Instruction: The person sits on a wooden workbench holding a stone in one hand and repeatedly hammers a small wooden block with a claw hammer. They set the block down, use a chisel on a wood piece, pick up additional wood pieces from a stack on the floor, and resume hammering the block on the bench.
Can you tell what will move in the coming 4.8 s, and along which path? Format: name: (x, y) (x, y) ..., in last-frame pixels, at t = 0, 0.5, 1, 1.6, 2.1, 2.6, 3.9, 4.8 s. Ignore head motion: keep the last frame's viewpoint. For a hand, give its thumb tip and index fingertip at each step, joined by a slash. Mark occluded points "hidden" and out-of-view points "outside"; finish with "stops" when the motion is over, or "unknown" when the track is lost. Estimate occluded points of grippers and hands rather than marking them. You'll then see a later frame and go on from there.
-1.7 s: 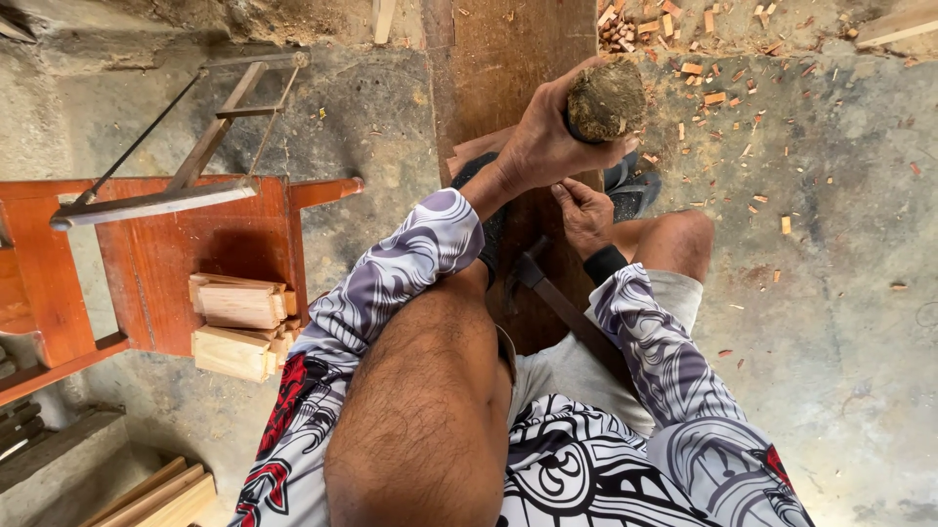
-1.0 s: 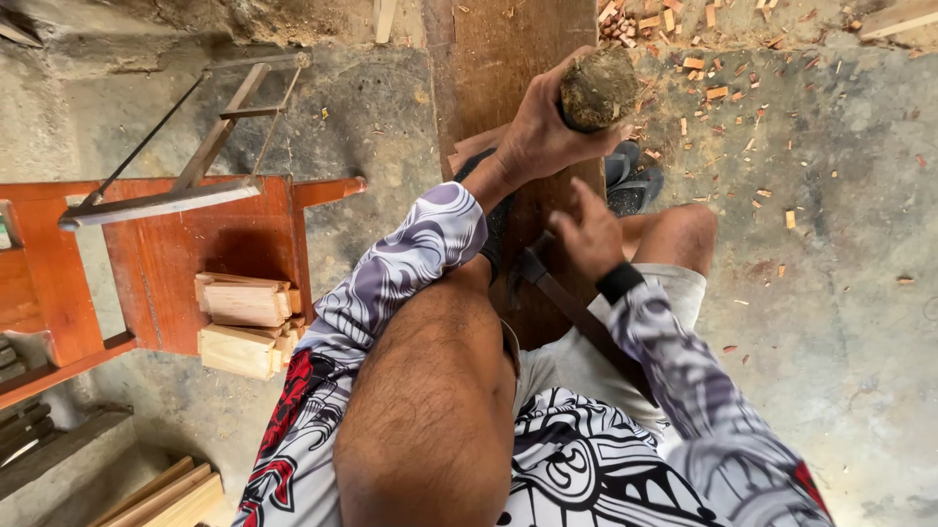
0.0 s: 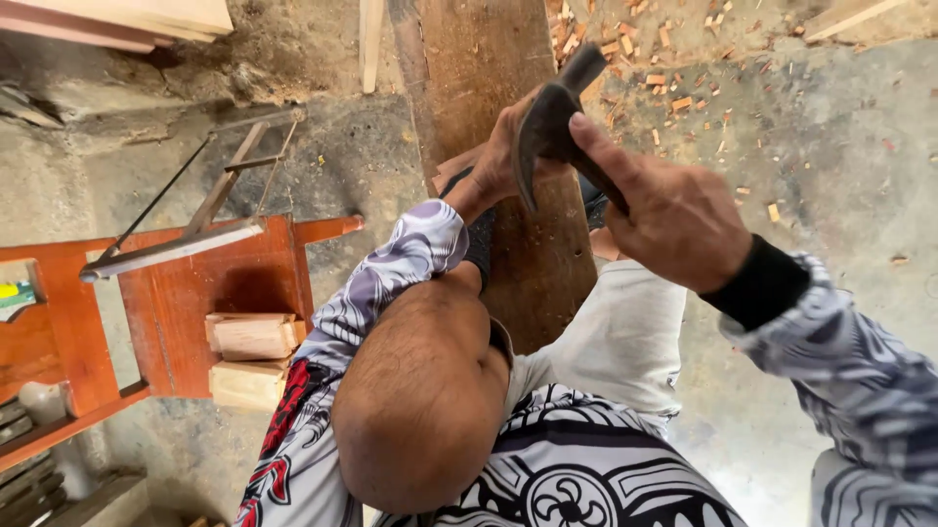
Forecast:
claw hammer with dark wooden handle: (586, 158) (584, 164) (591, 154) (653, 231) (568, 327) (563, 295) stops
large chisel with battered round-topped handle: (545, 143) (540, 143) (534, 142) (509, 87) (432, 151) (441, 161) (591, 111) (567, 86)
small reddish wooden block: (466, 167) (466, 167) (466, 167) (466, 167) (466, 167) (513, 145) (474, 125) (474, 125)
left hand: (576, 158)/(571, 110) (575, 161)/(566, 126) (557, 158)/(555, 125) (565, 97)/(547, 57) (505, 162)/(485, 133) (472, 152)/(445, 143) (589, 122)/(589, 50) (585, 120)/(583, 39)
right hand: (619, 197)/(583, 121) (610, 199)/(570, 127) (618, 200)/(582, 111) (620, 238)/(674, 158) (551, 316)/(551, 291) (534, 149)/(547, 124) (554, 150)/(559, 147) (533, 221)/(544, 183)

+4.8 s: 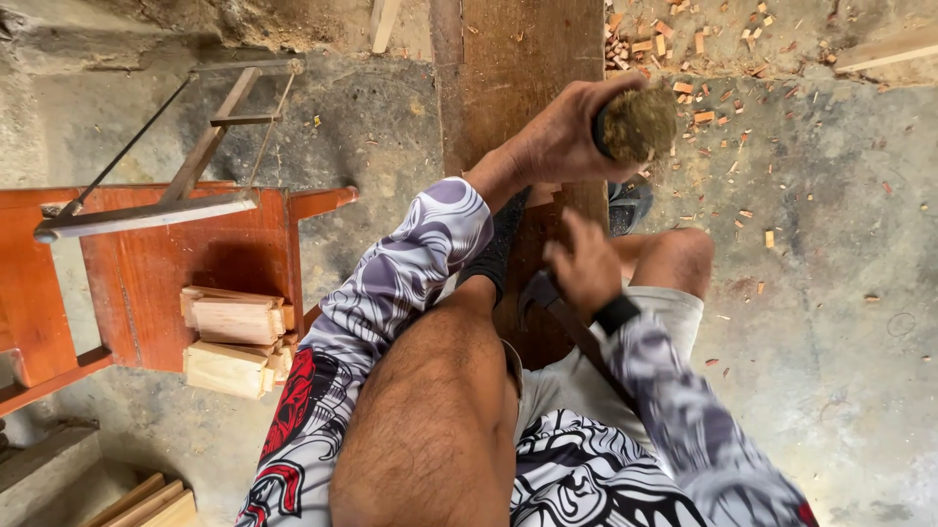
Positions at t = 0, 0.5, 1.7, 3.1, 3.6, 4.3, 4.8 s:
claw hammer with dark wooden handle: (573, 329) (705, 302) (667, 184) (560, 338) (560, 338) (624, 332) (671, 285)
large chisel with battered round-topped handle: (627, 132) (620, 117) (583, 134) (631, 178) (629, 174) (620, 184) (607, 201)
left hand: (638, 172)/(657, 85) (637, 164)/(658, 85) (603, 163)/(617, 123) (657, 227)/(664, 171) (654, 222)/(663, 163) (645, 221)/(650, 169) (630, 225)/(637, 184)
right hand: (550, 247)/(569, 210) (666, 297)/(722, 229) (652, 186)/(670, 93) (558, 223)/(554, 220) (559, 222)/(554, 218) (604, 342)/(629, 286) (668, 295)/(670, 243)

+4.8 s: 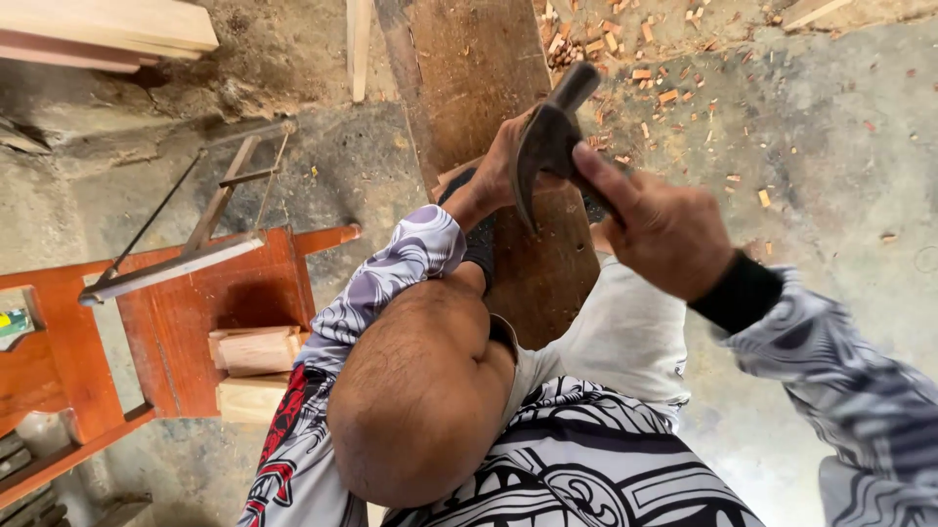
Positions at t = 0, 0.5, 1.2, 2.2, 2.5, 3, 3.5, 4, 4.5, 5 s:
claw hammer with dark wooden handle: (583, 176) (586, 176) (634, 230) (551, 282) stops
large chisel with battered round-topped handle: (548, 155) (544, 156) (483, 99) (400, 206) (410, 186) (406, 167) (558, 79) (539, 78) stops
small reddish wooden block: (465, 176) (465, 176) (465, 176) (469, 168) (471, 151) (475, 161) (484, 157) stops
left hand: (574, 171)/(570, 133) (565, 173)/(566, 136) (529, 101)/(521, 92) (425, 192)/(419, 179) (435, 202)/(425, 182) (433, 177)/(424, 155) (585, 92)/(558, 13) (565, 84)/(539, 21) stops
right hand: (611, 212)/(585, 153) (612, 212)/(591, 133) (615, 241)/(656, 173) (518, 166)/(501, 146) (516, 152)/(516, 133) (520, 157)/(516, 145) (515, 159)/(514, 167) (506, 159)/(508, 159) stops

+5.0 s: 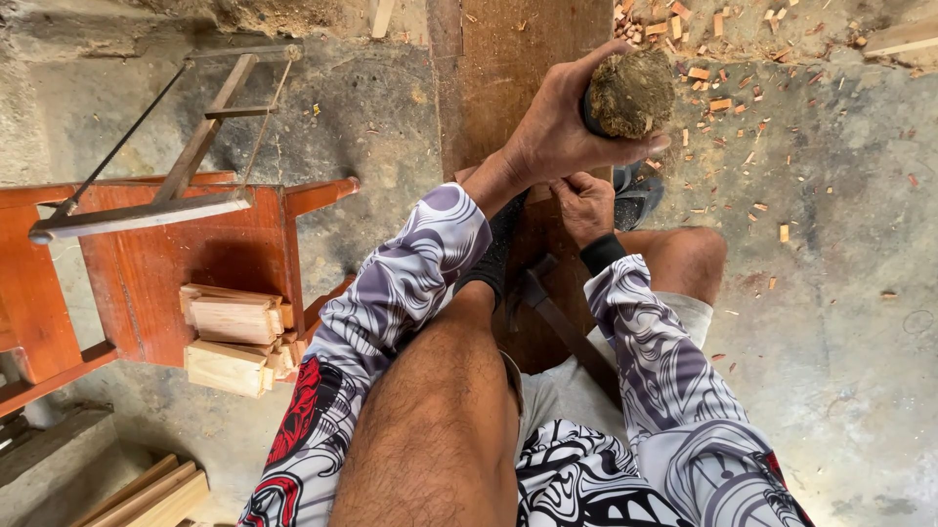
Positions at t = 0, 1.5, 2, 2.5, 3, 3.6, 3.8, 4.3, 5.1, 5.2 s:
claw hammer with dark wooden handle: (566, 328) (747, 277) (735, 210) (816, 220) (717, 168) (731, 158) (917, 152) (717, 306) (668, 343) (670, 343)
large chisel with battered round-topped handle: (620, 105) (626, 117) (601, 119) (602, 119) (620, 97) (601, 96) (594, 104) (579, 62) (597, 102) (597, 103)
left hand: (659, 149)/(650, 65) (659, 158)/(661, 85) (653, 140)/(646, 104) (643, 147)/(639, 108) (628, 135)/(622, 103) (625, 132)/(623, 94) (635, 131)/(629, 93) (612, 24)/(598, 0) (651, 81)/(637, 74) (648, 83)/(635, 78)
right hand: (549, 176)/(550, 178) (698, 305)/(783, 242) (678, 262)/(774, 188) (723, 255)/(873, 192) (692, 216)/(738, 116) (708, 207)/(737, 106) (800, 153)/(923, 28) (680, 304)/(727, 254) (649, 353)/(676, 313) (649, 352)/(676, 313)

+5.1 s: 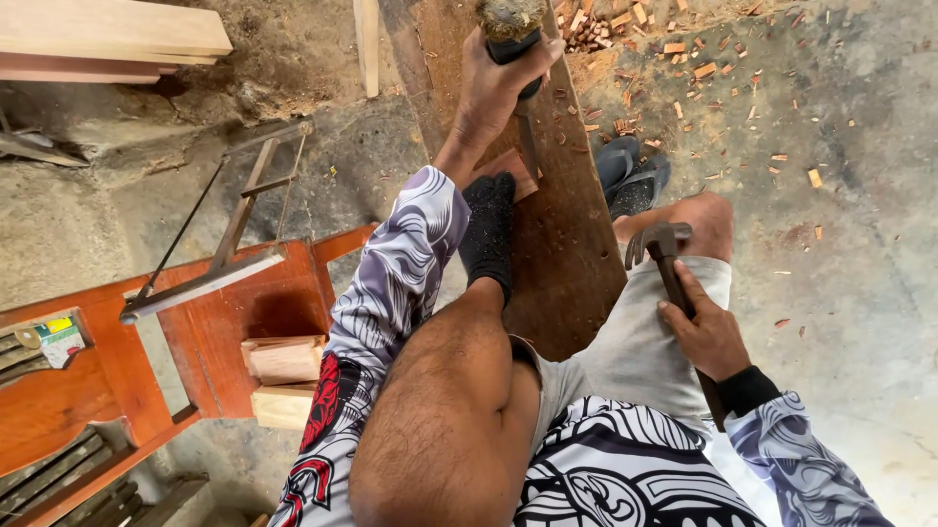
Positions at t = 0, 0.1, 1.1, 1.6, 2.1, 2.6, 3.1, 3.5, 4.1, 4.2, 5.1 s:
claw hammer with dark wooden handle: (674, 290) (675, 289) (674, 291) (676, 288) (678, 288) (677, 286) (864, 223) (586, 152) (780, 90) (800, 55) (624, 270)
large chisel with battered round-topped handle: (519, 81) (519, 82) (515, 89) (536, 80) (562, 120) (563, 122) (542, 123) (529, 126) (536, 107) (535, 111) (547, 85)
left hand: (554, 48)/(546, 47) (553, 50)/(545, 51) (542, 44)/(538, 47) (581, 93)/(563, 68) (606, 142)/(587, 112) (605, 147)/(587, 117) (584, 143)/(568, 118) (570, 133)/(562, 98) (575, 136)/(559, 94) (575, 131)/(561, 105) (583, 106)/(571, 71)
right hand: (662, 307)/(680, 261) (662, 306)/(680, 261) (661, 308)/(680, 262) (662, 304)/(680, 258) (663, 301)/(681, 257) (662, 300)/(681, 254) (677, 192)/(701, 106) (614, 201)/(605, 110) (673, 179)/(737, 59) (710, 172)/(789, 69) (612, 290)/(629, 236)

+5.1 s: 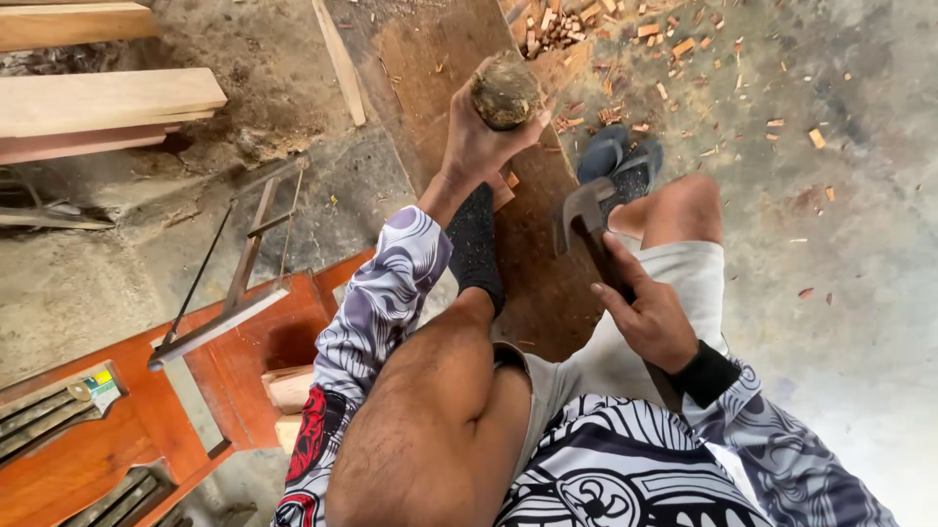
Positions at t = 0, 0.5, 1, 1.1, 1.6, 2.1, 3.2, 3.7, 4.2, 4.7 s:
claw hammer with dark wooden handle: (608, 271) (610, 191) (570, 127) (576, 106) (597, 261) (535, 260) stops
large chisel with battered round-topped handle: (504, 102) (504, 108) (494, 138) (492, 124) (484, 68) (440, 200) (413, 246) (407, 240) (409, 254) (412, 252)
small reddish wooden block: (490, 190) (490, 190) (490, 190) (490, 190) (490, 190) hidden (456, 198) (462, 201) (468, 190) (474, 191)
left hand: (541, 118)/(526, 85) (541, 125)/(528, 98) (525, 133)/(517, 106) (526, 136)/(520, 114) (515, 75)/(489, 31) (518, 207)/(499, 167) (411, 182)/(403, 200) (419, 191)/(409, 190) (429, 198)/(428, 211) (437, 208)/(430, 206)
right hand: (600, 291)/(611, 235) (624, 235)/(629, 177) (596, 176)/(559, 89) (588, 183)/(569, 89) (586, 305)/(593, 254) (554, 174)/(548, 137) (519, 222)/(521, 205) (515, 204)/(515, 187) (513, 166)/(517, 167) (519, 179)/(520, 171)

